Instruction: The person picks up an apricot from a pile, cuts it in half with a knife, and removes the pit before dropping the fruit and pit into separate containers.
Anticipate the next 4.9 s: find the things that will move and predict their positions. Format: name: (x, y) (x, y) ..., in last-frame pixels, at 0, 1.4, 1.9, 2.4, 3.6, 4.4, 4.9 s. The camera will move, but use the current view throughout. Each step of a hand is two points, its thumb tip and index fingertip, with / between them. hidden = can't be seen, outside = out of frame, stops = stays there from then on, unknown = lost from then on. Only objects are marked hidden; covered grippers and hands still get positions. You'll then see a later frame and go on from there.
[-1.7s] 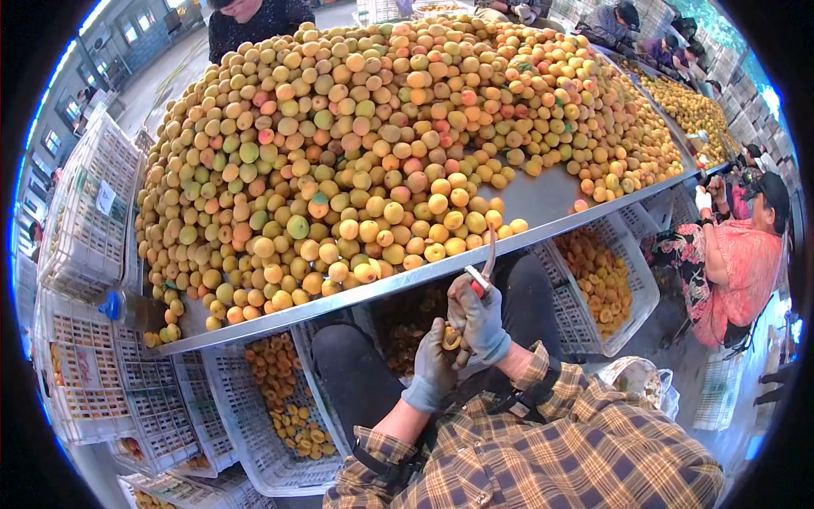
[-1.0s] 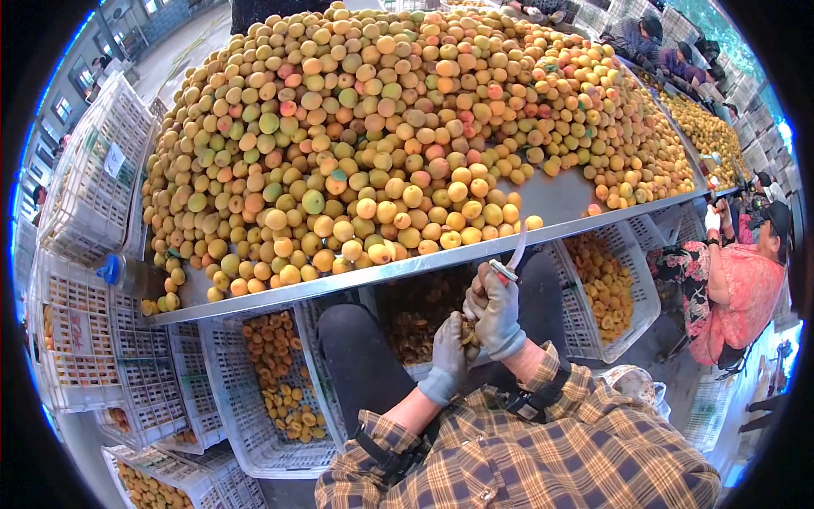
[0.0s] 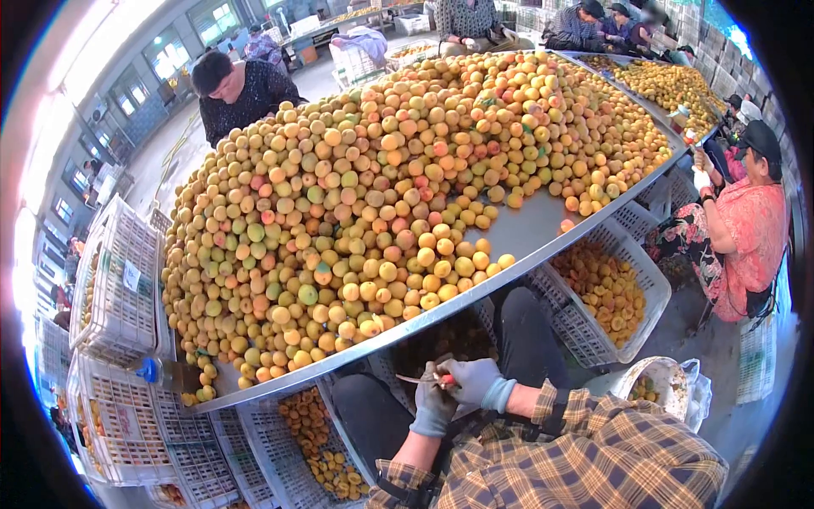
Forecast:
red-handled curved knife: (432, 380) (464, 295) (454, 366) (478, 355) (470, 377) (438, 383) (446, 380)
yellow-orange apricot: (441, 380) (314, 400) hidden hidden hidden hidden hidden
yellow-orange apricot: hidden (443, 315) (442, 386) (452, 378) (462, 373) (426, 380) (438, 380)
left hand: (426, 363)/(445, 359) (309, 399)/(309, 386) (453, 390)/(443, 369) (442, 378)/(451, 365) (451, 375)/(462, 361) (415, 383)/(432, 374) (428, 379)/(440, 370)
right hand: (448, 382)/(446, 368) (449, 322)/(446, 312) (447, 382)/(442, 384) (471, 373)/(463, 371) (478, 392)/(478, 390) (442, 398)/(448, 395) (449, 393)/(458, 387)

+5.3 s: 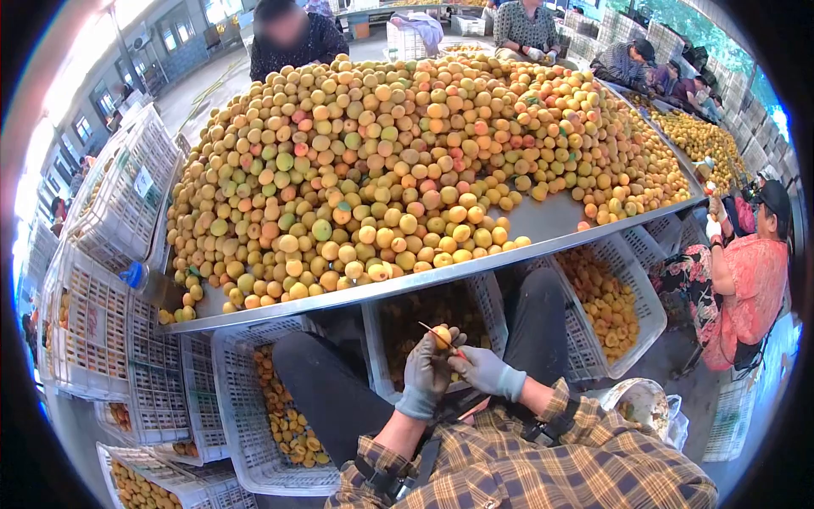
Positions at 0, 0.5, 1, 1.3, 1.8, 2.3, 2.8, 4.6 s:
red-handled curved knife: (445, 344) (454, 333) (459, 331) (473, 325) (464, 345) (464, 327) (518, 281) hidden
yellow-orange apricot: (440, 337) (455, 343) (456, 346) (464, 341) (452, 344) (446, 360) (469, 350) hidden
left hand: (426, 335)/(446, 328) (445, 341)/(464, 342) (445, 339)/(461, 340) (452, 345)/(462, 344) (434, 338)/(450, 330) (440, 353)/(449, 342) (461, 344)/(477, 333) unknown
right hand: (449, 362)/(454, 360) (452, 360)/(456, 330) (452, 357)/(454, 335) (462, 346)/(458, 335) (464, 344)/(455, 338) (457, 342)/(452, 335) (501, 284)/(487, 294) unknown

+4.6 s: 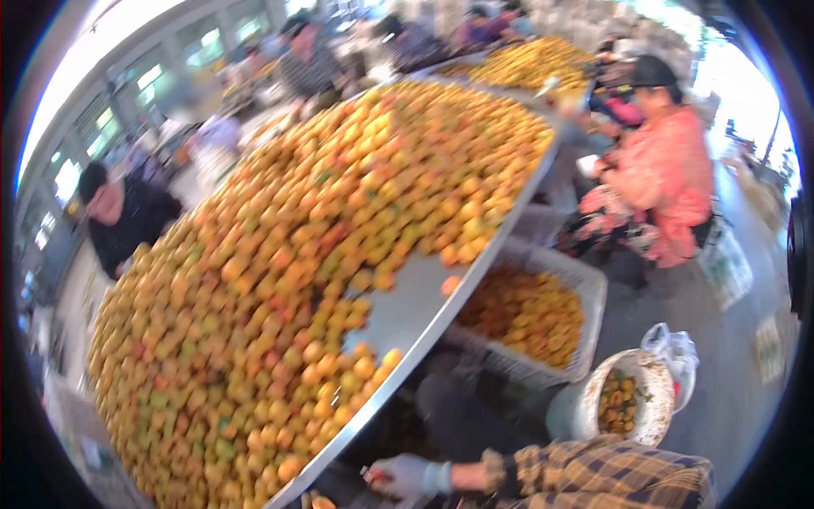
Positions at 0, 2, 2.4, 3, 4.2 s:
red-handled curved knife: hidden hidden (345, 459) (387, 472) (387, 508)

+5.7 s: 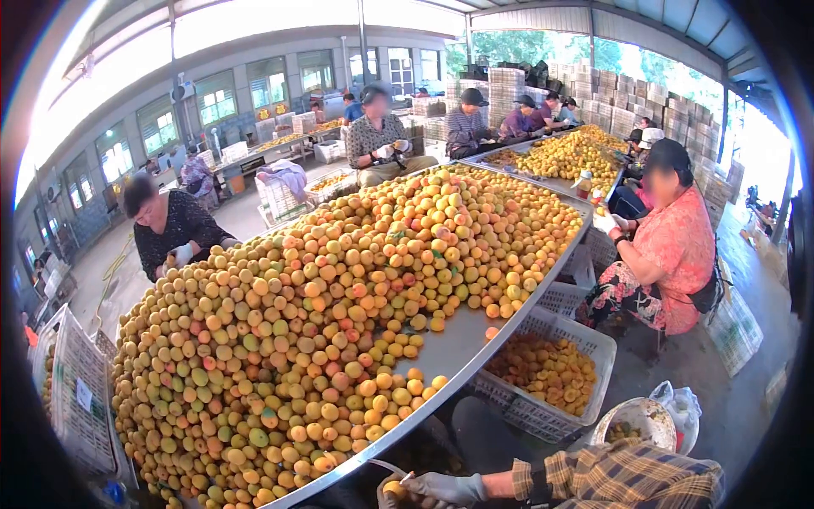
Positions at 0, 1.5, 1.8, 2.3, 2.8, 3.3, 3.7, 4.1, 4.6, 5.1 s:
red-handled curved knife: (404, 476) (422, 500) (420, 500) (422, 499) (420, 502) (416, 495) stops
right hand: (407, 488)/(404, 499) outside outside outside/(433, 508) outside (419, 506)/(426, 503) (419, 505)/(428, 503) (419, 503)/(425, 501) (419, 505)/(426, 501) (416, 506)/outside

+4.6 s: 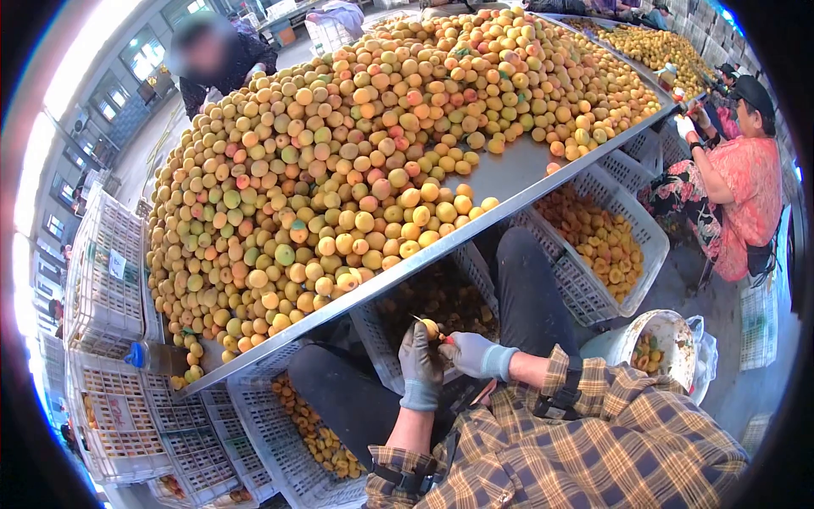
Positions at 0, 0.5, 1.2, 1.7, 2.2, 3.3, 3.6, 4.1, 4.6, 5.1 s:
red-handled curved knife: (440, 335) (438, 335) (439, 325) (457, 304) (460, 288) (450, 288) (480, 264) (488, 258) (462, 274) (466, 258)
yellow apricot: (427, 330) (428, 331) (448, 334) (428, 336) (431, 335) (454, 357) (451, 347) stops
left hand: (416, 326)/(431, 324) (415, 329)/(430, 327) (431, 333)/(453, 329) (407, 331)/(438, 326) (407, 329)/(435, 317) (431, 336)/(452, 337) (429, 335)/(448, 331) (434, 329)/(459, 334) (429, 333)/(456, 338) (428, 336)/(444, 327)
right hand: (439, 348)/(448, 347) (436, 350)/(447, 361) (446, 355)/(447, 323) (441, 322)/(445, 311) (447, 307)/(437, 297) (433, 303)/(435, 306) (462, 268)/(458, 284) (468, 264)/(465, 280) (440, 285)/(437, 297) (449, 261)/(443, 275)

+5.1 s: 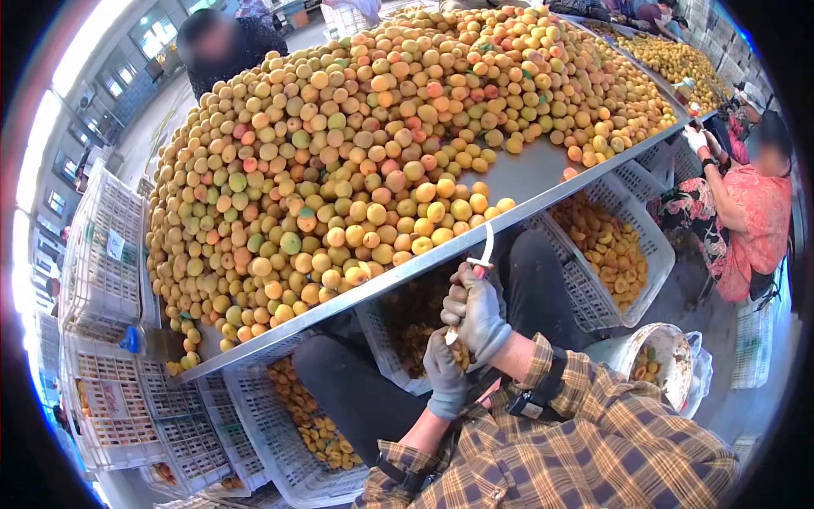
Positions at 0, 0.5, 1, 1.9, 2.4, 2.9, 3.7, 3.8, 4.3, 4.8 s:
red-handled curved knife: (482, 262) (445, 313) (438, 343) (431, 317) (445, 322) (428, 337) (429, 330) (434, 339) (439, 336) (437, 331)
yellow apricot: (458, 351) (442, 342) (447, 350) hidden hidden hidden hidden hidden hidden hidden
yellow apricot: hidden hidden hidden hidden (347, 276) (382, 331) (413, 325) (405, 322) (407, 322) (424, 325)
left hand: (438, 339)/(453, 330) (409, 326)/(449, 324) (417, 327)/(448, 336) (304, 333)/(295, 318) (349, 278)/(342, 262) (369, 334)/(385, 309) (398, 325)/(410, 310) (390, 323)/(407, 311) (402, 323)/(414, 311) (407, 321)/(428, 313)
right hand: (464, 264)/(458, 279) (451, 341)/(442, 315) (449, 350)/(438, 327) (438, 342)/(434, 327) (448, 342)/(443, 342) (430, 347)/(435, 353) (431, 348)/(441, 351) (432, 352)/(443, 351) (436, 352)/(445, 355) (438, 345)/(445, 342)

